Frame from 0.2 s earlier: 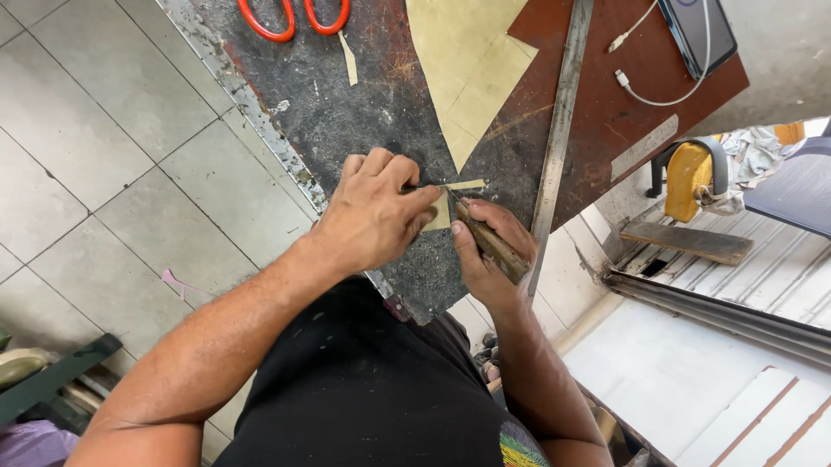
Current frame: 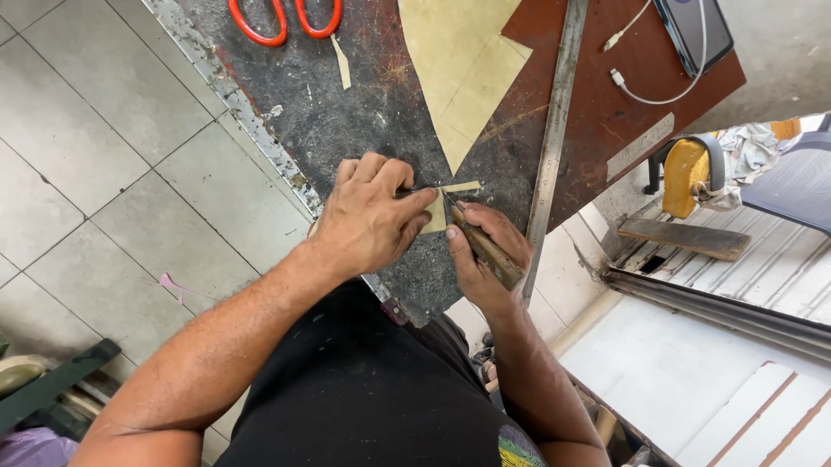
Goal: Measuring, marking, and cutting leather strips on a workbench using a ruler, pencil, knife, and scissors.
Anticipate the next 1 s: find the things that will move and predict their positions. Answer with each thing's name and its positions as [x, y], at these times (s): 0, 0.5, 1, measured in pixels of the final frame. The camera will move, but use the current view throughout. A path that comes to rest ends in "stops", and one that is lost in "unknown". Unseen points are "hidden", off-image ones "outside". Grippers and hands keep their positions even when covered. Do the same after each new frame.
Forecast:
wooden-handled knife: [483, 244] [477, 243] [466, 245]

